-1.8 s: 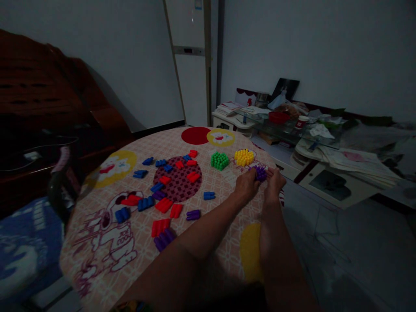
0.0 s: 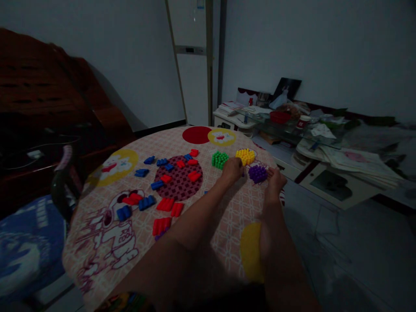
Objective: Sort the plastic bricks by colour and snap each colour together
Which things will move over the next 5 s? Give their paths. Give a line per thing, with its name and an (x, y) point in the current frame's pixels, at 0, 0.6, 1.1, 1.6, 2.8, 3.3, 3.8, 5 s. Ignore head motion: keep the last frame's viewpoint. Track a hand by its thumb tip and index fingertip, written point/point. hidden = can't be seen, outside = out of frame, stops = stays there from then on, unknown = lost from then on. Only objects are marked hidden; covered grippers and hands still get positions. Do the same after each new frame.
small purple brick: (193, 214) (193, 214) (193, 214) hidden (242, 166) (235, 172) (237, 167) hidden
left hand: (241, 168)/(241, 167) (246, 168)/(246, 166) (230, 216)/(232, 209) (190, 212)/(196, 209) (242, 169)/(244, 162) (232, 172)/(238, 170) (239, 170)/(238, 170) (226, 163)/(227, 162)

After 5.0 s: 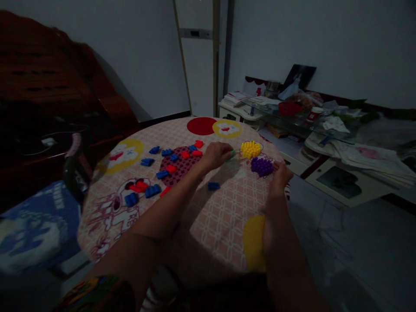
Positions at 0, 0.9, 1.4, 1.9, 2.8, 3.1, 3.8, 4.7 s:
wide purple brick piece: hidden (183, 222) (251, 171) hidden hidden hidden hidden hidden
red brick pair: (139, 187) (139, 187) (139, 187) (139, 187) (139, 187) (139, 187) (156, 184) (173, 182)
small blue brick: (174, 158) (174, 158) (174, 158) (174, 158) (174, 158) (174, 158) (174, 158) (185, 160)
left hand: (231, 155)/(232, 154) (178, 223)/(182, 219) (247, 173)/(252, 173) (257, 179)/(256, 161) (248, 186)/(248, 161) (233, 188)/(237, 182) (153, 162)/(150, 159) (181, 155)/(183, 150)

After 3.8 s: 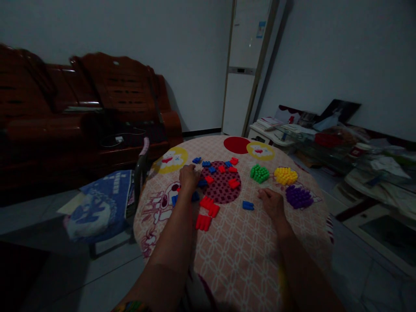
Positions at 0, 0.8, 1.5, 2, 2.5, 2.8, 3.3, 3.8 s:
red brick pair: (196, 190) (210, 190) (205, 191) (202, 192) stops
small blue brick: (212, 170) (222, 173) hidden hidden hidden hidden hidden hidden
left hand: (197, 170)/(194, 166) (220, 168)/(221, 164) (235, 175)/(236, 173) (212, 159)/(209, 156) (214, 174)/(215, 171) (223, 178)/(224, 175) (226, 181)/(224, 182) (246, 189)/(246, 187)
right hand: (260, 191)/(259, 197) (261, 190)/(259, 197) (260, 189)/(258, 196) (260, 189)/(258, 197) (259, 189)/(258, 197) (260, 190)/(258, 196) (260, 190)/(259, 196) (251, 192)/(250, 193)

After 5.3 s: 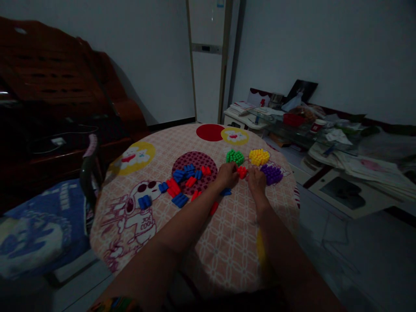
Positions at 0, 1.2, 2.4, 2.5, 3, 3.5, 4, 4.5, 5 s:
red brick pair: (174, 187) (174, 187) (174, 187) (174, 187) (174, 187) (174, 187) (176, 182) (232, 178) (231, 176)
left hand: (237, 173)/(237, 171) (201, 170)/(199, 169) (230, 173)/(233, 170) (231, 174)/(234, 171) (232, 173)/(234, 167) (180, 177)/(175, 178) (180, 180)/(184, 176) (231, 175)/(231, 175) (228, 178)/(232, 174)

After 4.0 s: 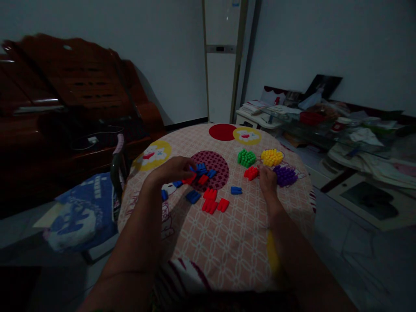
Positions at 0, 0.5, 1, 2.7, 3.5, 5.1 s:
red brick pair: (190, 178) (243, 177) (243, 175) hidden hidden hidden
left hand: (194, 176)/(197, 173) (242, 174)/(243, 174) (239, 176)/(244, 173) (203, 181)/(202, 178) (228, 166)/(230, 163) (213, 189)/(218, 188)

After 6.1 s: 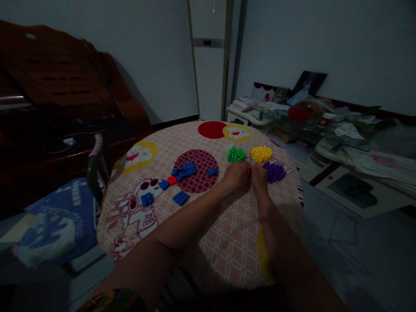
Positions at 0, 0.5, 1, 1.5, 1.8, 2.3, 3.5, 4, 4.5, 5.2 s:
wide red brick: (199, 207) (199, 207) (199, 207) (203, 200) (223, 183) (231, 177) (227, 172) (227, 176) (232, 173) hidden
left hand: (248, 174)/(247, 170) (246, 174)/(245, 167) (207, 198)/(210, 196) (205, 196)/(206, 195) (226, 176)/(225, 178) (230, 170)/(227, 170) (224, 174)/(228, 169) (226, 173)/(227, 170) (234, 182)/(230, 174) (241, 185)/(233, 171)

